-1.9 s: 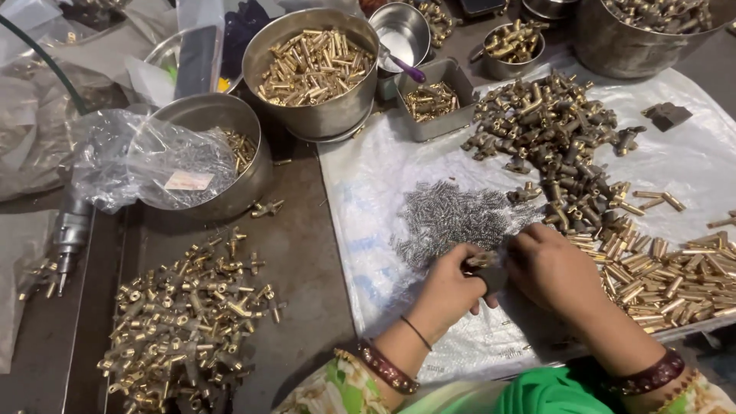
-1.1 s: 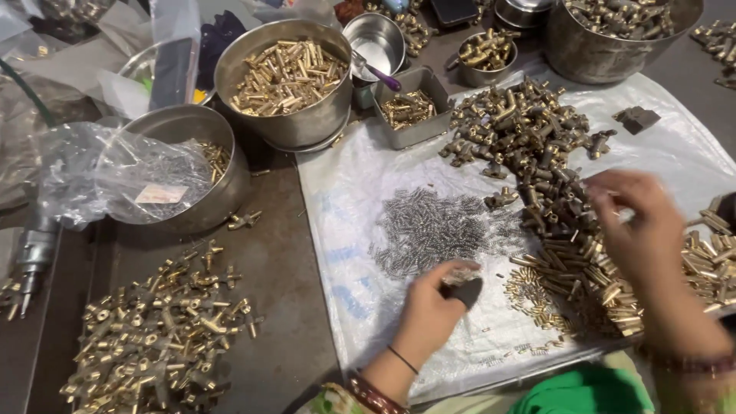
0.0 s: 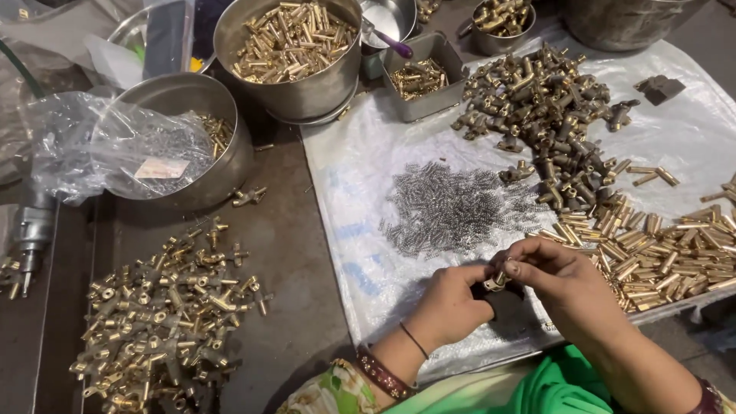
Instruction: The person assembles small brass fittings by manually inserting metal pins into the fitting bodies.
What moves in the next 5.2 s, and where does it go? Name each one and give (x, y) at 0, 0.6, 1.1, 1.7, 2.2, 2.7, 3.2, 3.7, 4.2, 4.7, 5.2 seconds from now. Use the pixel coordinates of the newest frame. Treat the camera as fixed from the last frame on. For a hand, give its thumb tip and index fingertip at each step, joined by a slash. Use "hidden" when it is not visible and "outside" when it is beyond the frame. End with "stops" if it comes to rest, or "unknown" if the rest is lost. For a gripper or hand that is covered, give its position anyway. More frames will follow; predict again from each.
handful of brass fitting bodies: (493, 283) (449, 272) (454, 271) (449, 271) (454, 271) (457, 269) (456, 275) (456, 280) (460, 279) stops
left hand: (489, 308)/(505, 286) (447, 246)/(463, 268) (452, 239)/(467, 267) (439, 236)/(463, 272) (450, 243)/(470, 274) (452, 244)/(470, 273) (445, 245)/(456, 268) (456, 243)/(466, 277) (462, 276)/(485, 265) (472, 292)/(490, 275) (478, 291)/(490, 275)
right hand: (514, 267)/(510, 259) (597, 372)/(577, 344) (702, 307)/(698, 289) (497, 288)/(508, 278) (534, 274)/(535, 259) (492, 247)/(500, 236) (472, 272)/(465, 259) (566, 199)/(575, 186) (568, 208)/(579, 184) (550, 226)/(546, 194) (552, 207)/(555, 188)

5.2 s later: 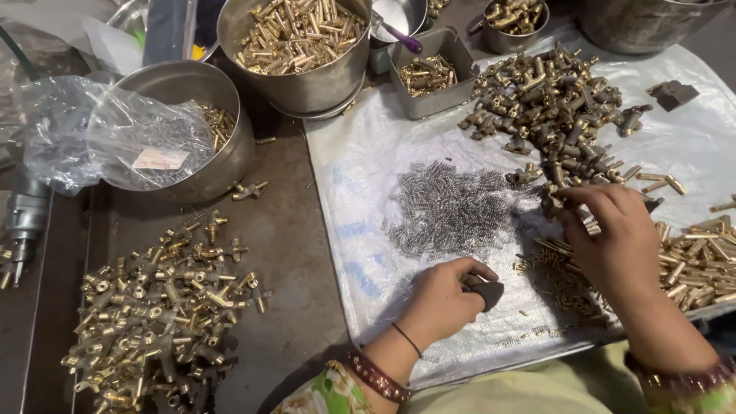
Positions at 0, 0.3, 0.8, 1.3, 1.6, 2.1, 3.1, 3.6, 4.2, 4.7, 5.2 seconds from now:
handful of brass fitting bodies: (470, 282) (458, 267) (420, 234) (478, 278) (486, 285) (468, 264) (491, 289) (476, 318) (465, 299) stops
left hand: (483, 297)/(497, 281) (483, 281)/(487, 268) (438, 241)/(441, 227) (481, 294)/(489, 266) (479, 305)/(488, 272) (474, 285)/(489, 262) (480, 313)/(497, 289) (491, 290)/(505, 295) (474, 271)/(490, 277) (460, 265)/(473, 278) (475, 266)/(473, 296)
right hand: (564, 213)/(568, 193) (533, 254)/(524, 238) (451, 348)/(446, 335) (504, 285)/(505, 270) (513, 293)/(509, 276) (569, 244)/(573, 231) (521, 272)/(510, 261) (510, 306)/(500, 285) (518, 273)/(519, 257) (487, 291)/(486, 277) (578, 214)/(587, 194)

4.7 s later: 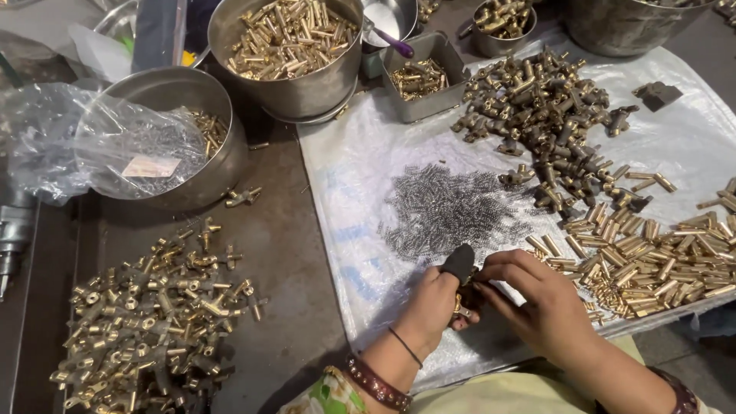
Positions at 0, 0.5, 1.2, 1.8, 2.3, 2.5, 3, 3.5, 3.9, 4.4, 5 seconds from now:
handful of brass fitting bodies: (465, 301) (464, 301) (462, 265) (476, 292) (474, 271) (474, 275) (484, 290) (487, 287) (464, 306) (456, 301) (457, 294)
left hand: (458, 267)/(471, 280) (473, 268)/(472, 297) (487, 277)/(477, 256) (486, 303)/(491, 278) (490, 283)/(495, 266) (490, 285)/(496, 268) (486, 307)/(495, 281) (488, 311)/(503, 294) (485, 267)/(497, 291) (469, 270)/(485, 269) (460, 257)/(477, 280)
right hand: (487, 293)/(486, 278) (573, 214)/(582, 194) (504, 250)/(498, 233) (500, 294)/(491, 275) (577, 250)/(582, 224) (571, 237)/(582, 217) (516, 270)/(510, 266) (511, 277)/(503, 269) (544, 259)/(540, 243) (530, 268)/(531, 257) (514, 270)/(521, 261)

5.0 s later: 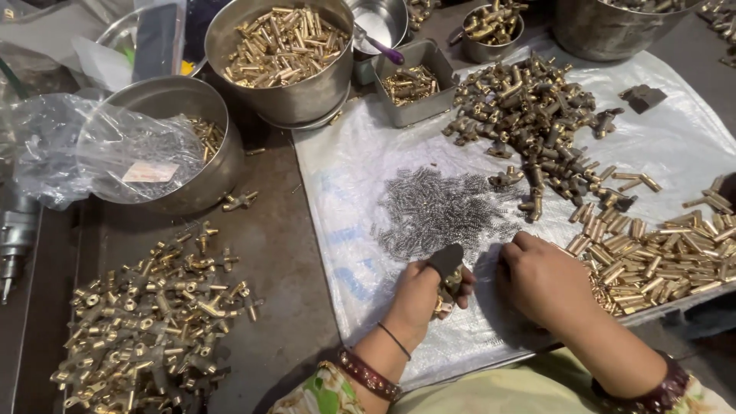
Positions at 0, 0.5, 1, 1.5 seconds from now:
handful of brass fitting bodies: (449, 292) (448, 298) (454, 305) (464, 321)
left hand: (452, 256)/(469, 278) (449, 251)/(466, 274) (464, 260)/(475, 286) (485, 300)/(492, 299)
right hand: (506, 269)/(512, 260) (473, 288)/(471, 270) (483, 297)/(485, 284) (535, 200)/(547, 180)

